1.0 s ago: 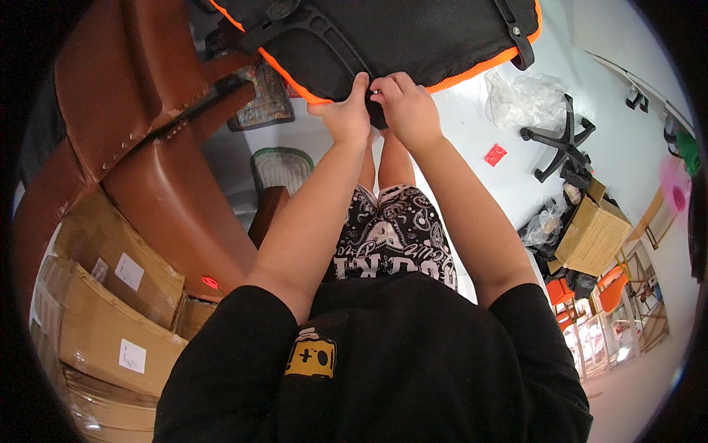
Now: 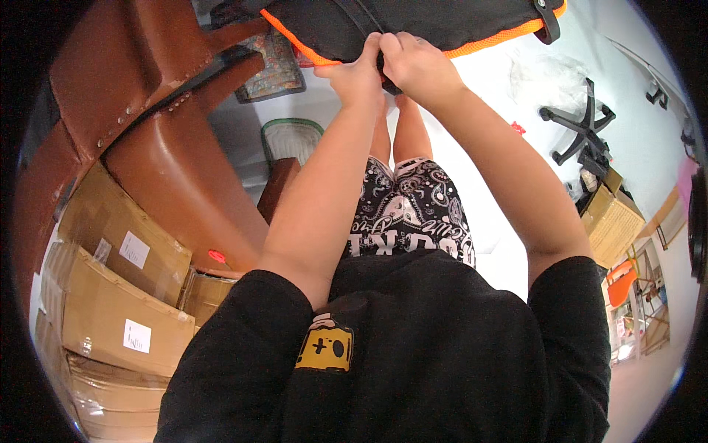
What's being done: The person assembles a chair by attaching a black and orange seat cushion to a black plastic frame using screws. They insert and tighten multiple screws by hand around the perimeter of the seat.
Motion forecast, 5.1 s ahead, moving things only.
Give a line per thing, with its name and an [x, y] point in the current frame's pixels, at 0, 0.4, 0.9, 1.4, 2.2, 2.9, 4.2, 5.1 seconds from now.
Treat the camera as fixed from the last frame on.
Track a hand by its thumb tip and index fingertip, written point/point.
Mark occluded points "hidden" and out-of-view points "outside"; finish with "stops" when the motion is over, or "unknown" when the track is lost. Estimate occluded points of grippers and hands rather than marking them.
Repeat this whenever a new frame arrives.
black seat cushion with orange trim: [415, 18] [422, 28] [439, 10] [434, 19] [389, 11] outside [463, 1] hidden
black plastic armrest: [356, 16] [372, 26] [376, 41] [376, 41] [374, 50] [438, 28] [456, 23] hidden
silver screw: hidden hidden [388, 54] [404, 81] [423, 116] [466, 101] [508, 90] [488, 75]
left hand: [379, 36]/[331, 56] [382, 37]/[332, 56] [344, 44]/[321, 58] [297, 36]/[316, 31] [349, 96]/[398, 76] [426, 74]/[474, 58] [442, 68]/[495, 54] unknown
right hand: [387, 60]/[389, 45] [385, 52]/[401, 49] [396, 47]/[401, 38] [415, 81]/[424, 92] [403, 122]/[430, 109] [434, 96]/[479, 95] [510, 95]/[512, 90] [491, 79]/[496, 77]

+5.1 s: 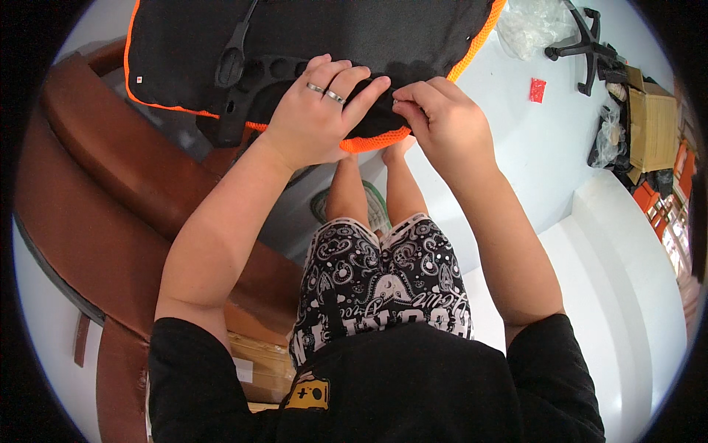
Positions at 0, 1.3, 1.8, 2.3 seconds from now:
black seat cushion with orange trim: hidden [303, 51] [347, 13] [343, 1]
silver screw: [396, 103] hidden hidden [344, 96]
right hand: [400, 107]/[404, 99] [396, 109]/[417, 102] [368, 112]/[372, 104] [394, 105]/[395, 82]

